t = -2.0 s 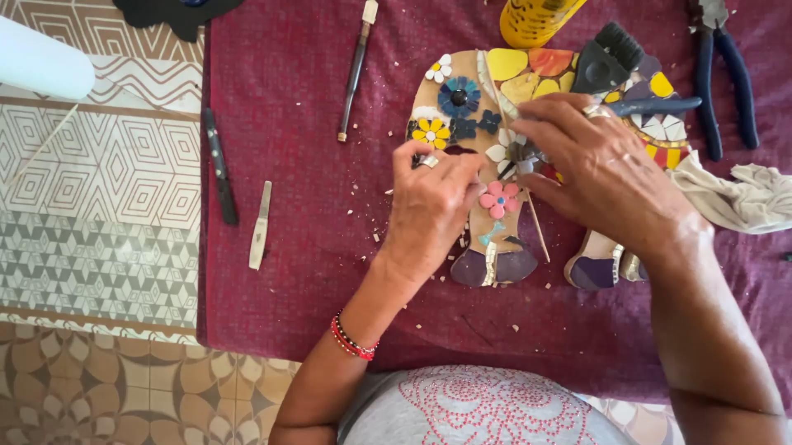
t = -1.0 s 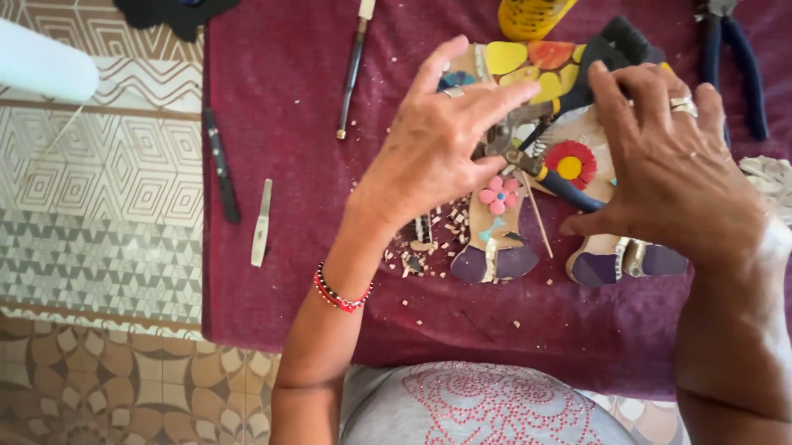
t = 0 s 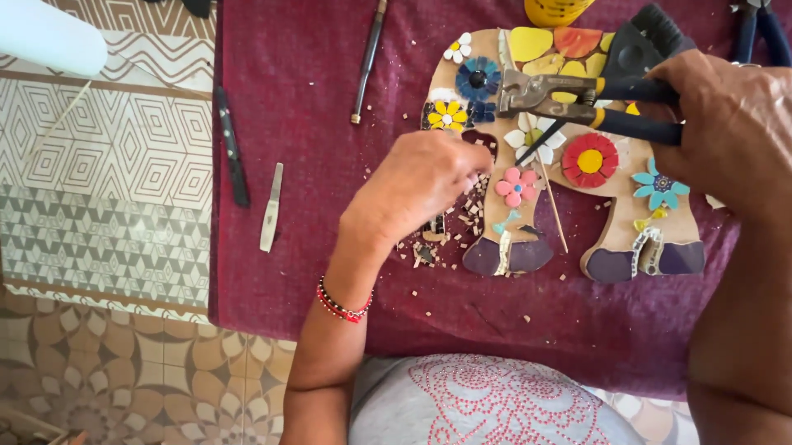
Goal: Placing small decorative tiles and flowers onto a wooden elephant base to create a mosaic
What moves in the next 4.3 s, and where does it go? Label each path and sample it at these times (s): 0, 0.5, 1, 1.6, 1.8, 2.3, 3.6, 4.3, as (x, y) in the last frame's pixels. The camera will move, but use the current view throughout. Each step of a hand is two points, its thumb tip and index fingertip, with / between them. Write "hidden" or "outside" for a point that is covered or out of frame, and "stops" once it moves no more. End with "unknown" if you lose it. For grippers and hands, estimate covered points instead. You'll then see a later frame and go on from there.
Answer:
tile nippers with blue and yellow handles: (592, 103) (580, 103) (603, 87) (584, 100) (585, 101) (585, 102) (586, 112) (590, 112)
tiny dark mosaic tile piece: hidden hidden hidden hidden hidden hidden (453, 97) (464, 117)
left hand: (469, 166)/(467, 187) (484, 161)/(502, 164) (475, 144)/(508, 129) (456, 154)/(481, 157) (463, 148)/(480, 141) (474, 188)/(471, 191) (446, 104)/(455, 88) (462, 125)/(466, 109)
right hand: (649, 109)/(663, 86) (625, 111)/(651, 85) (661, 94)/(675, 74) (650, 131)/(653, 81) (654, 128)/(654, 83) (652, 125)/(653, 82) (658, 142)/(651, 92) (672, 155)/(652, 92)

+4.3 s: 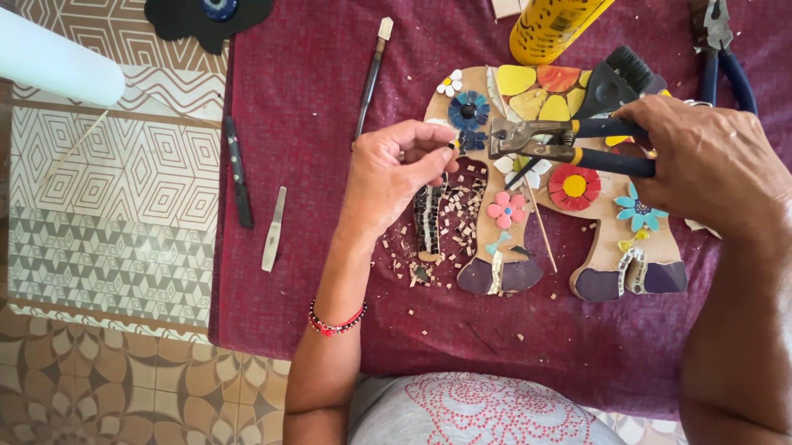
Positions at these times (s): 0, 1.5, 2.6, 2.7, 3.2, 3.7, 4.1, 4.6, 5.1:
tiny dark mosaic tile piece: (454, 146) (464, 151) (457, 142) (454, 139) (444, 137) (453, 139) (462, 138) (448, 131) (448, 120)
left hand: (452, 153)/(456, 138) (462, 163)/(460, 144) (451, 147)/(456, 136) (448, 141)/(455, 131) (445, 142)/(447, 126) (448, 142)/(455, 132) (462, 143)/(450, 136) (442, 136)/(426, 111) (423, 133)/(430, 98)
right hand: (647, 180)/(626, 124) (644, 187)/(624, 127) (585, 191)/(623, 119) (583, 186)/(617, 121) (563, 210)/(619, 100) (561, 226)/(624, 100) (488, 147)/(476, 127) (457, 128)/(447, 127) (456, 117)/(452, 116)

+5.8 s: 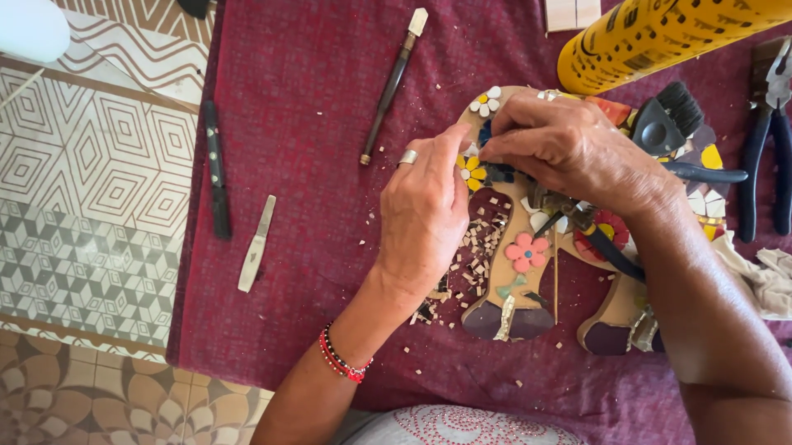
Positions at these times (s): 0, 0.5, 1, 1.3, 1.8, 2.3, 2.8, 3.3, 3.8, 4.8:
left hand: (448, 166)/(470, 129) (446, 169)/(470, 128) (449, 170)/(472, 120) (451, 168)/(470, 118) (455, 165)/(491, 119) (462, 163)/(491, 116) (442, 168)/(455, 108) (447, 162)/(453, 103) (444, 174)/(459, 106) (442, 201)/(512, 162)
right hand: (489, 154)/(483, 154) (490, 155)/(480, 155) (498, 159)/(471, 155) (518, 144)/(486, 141) (542, 142)/(517, 138) (530, 132)/(511, 137) (509, 168)/(492, 164) (500, 142)/(517, 180) (559, 138)/(526, 161) (511, 224)/(511, 224)

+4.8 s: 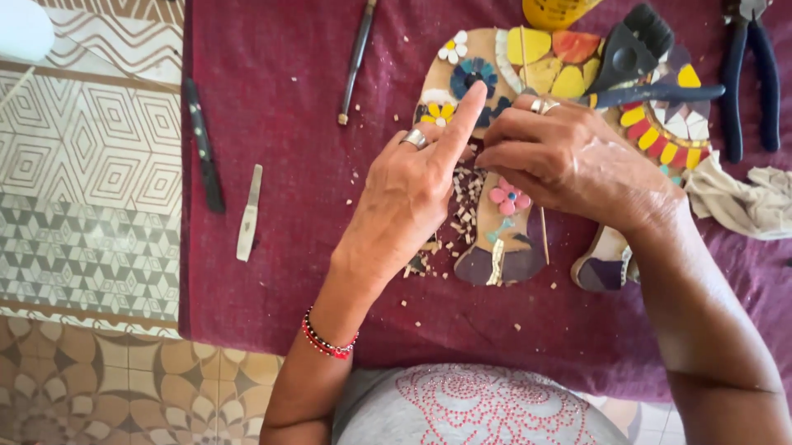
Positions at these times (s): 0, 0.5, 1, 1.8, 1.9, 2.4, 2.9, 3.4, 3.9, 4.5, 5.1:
left hand: (419, 150)/(476, 94) (434, 192)/(485, 122) (421, 165)/(451, 96) (427, 154)/(450, 96) (421, 162)/(446, 97) (418, 163)/(445, 97) (416, 161)/(444, 97) (416, 160)/(446, 98) (417, 159)/(447, 98) (416, 158)/(449, 99) (420, 150)/(424, 94)
right hand: (484, 159)/(485, 160) (498, 201)/(490, 211) (484, 187)/(477, 189) (477, 206)/(440, 213) (484, 193)/(447, 208) (477, 210)/(459, 207) (476, 182)/(471, 191) (491, 179)/(471, 180) (494, 192)/(489, 201) (489, 190)/(465, 183) (502, 157)/(476, 150)

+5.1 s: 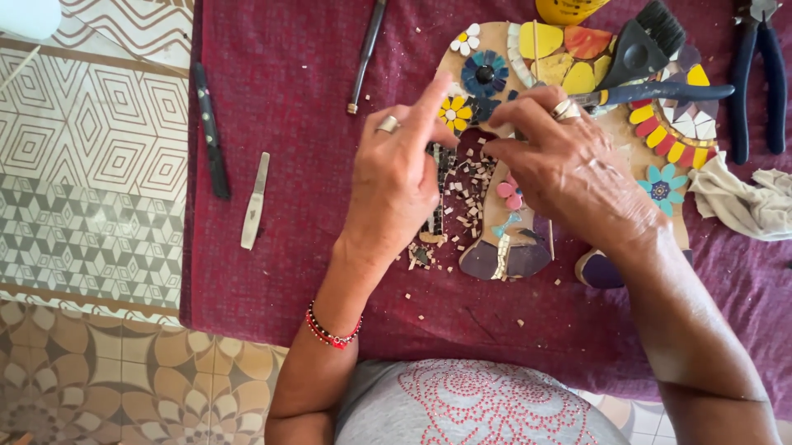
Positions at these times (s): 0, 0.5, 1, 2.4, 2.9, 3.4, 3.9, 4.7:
tiny ceramic tile chip: hidden hidden hidden (500, 159) (498, 157) (495, 155) (497, 162) (486, 176)
left hand: (429, 141)/(438, 82) (445, 159)/(462, 88) (488, 152)/(509, 98) (496, 163)/(470, 100) (496, 164)/(472, 103) (490, 160)/(477, 106) (494, 171)/(486, 111) (471, 182)/(472, 161)
right hand: (512, 150)/(486, 142) (537, 149)/(511, 154) (535, 130)/(524, 142) (495, 170)/(510, 157) (495, 166)/(507, 157) (496, 161)/(502, 156) (499, 169)/(508, 162) (490, 176)/(497, 173)

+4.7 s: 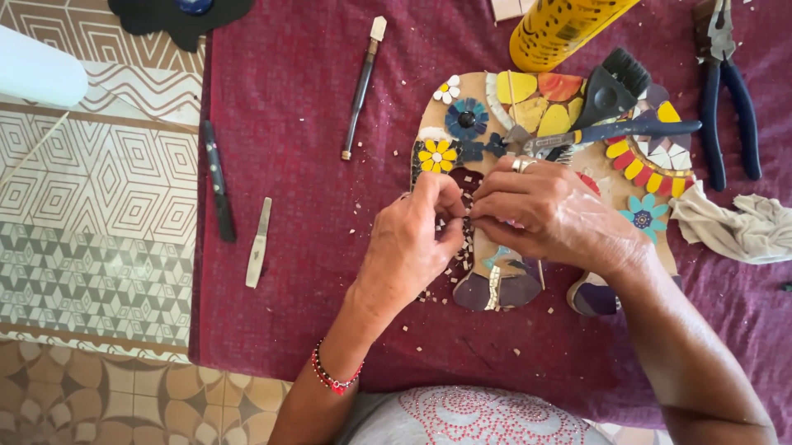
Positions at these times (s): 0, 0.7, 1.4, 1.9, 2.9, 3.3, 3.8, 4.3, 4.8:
left hand: (455, 220)/(453, 204) (449, 205)/(454, 193) (438, 207)/(463, 197) (448, 216)/(473, 194) (446, 210)/(470, 203) (447, 224)/(470, 212) (445, 230)/(475, 217) (450, 207)/(473, 198) (473, 215)/(464, 182)
right hand: (471, 216)/(477, 214) (478, 192)/(481, 186) (485, 194)/(480, 188) (483, 207)/(477, 195) (488, 205)/(474, 196) (492, 201)/(482, 194) (488, 201)/(486, 193) (493, 201)/(472, 191) (486, 206)/(477, 197)

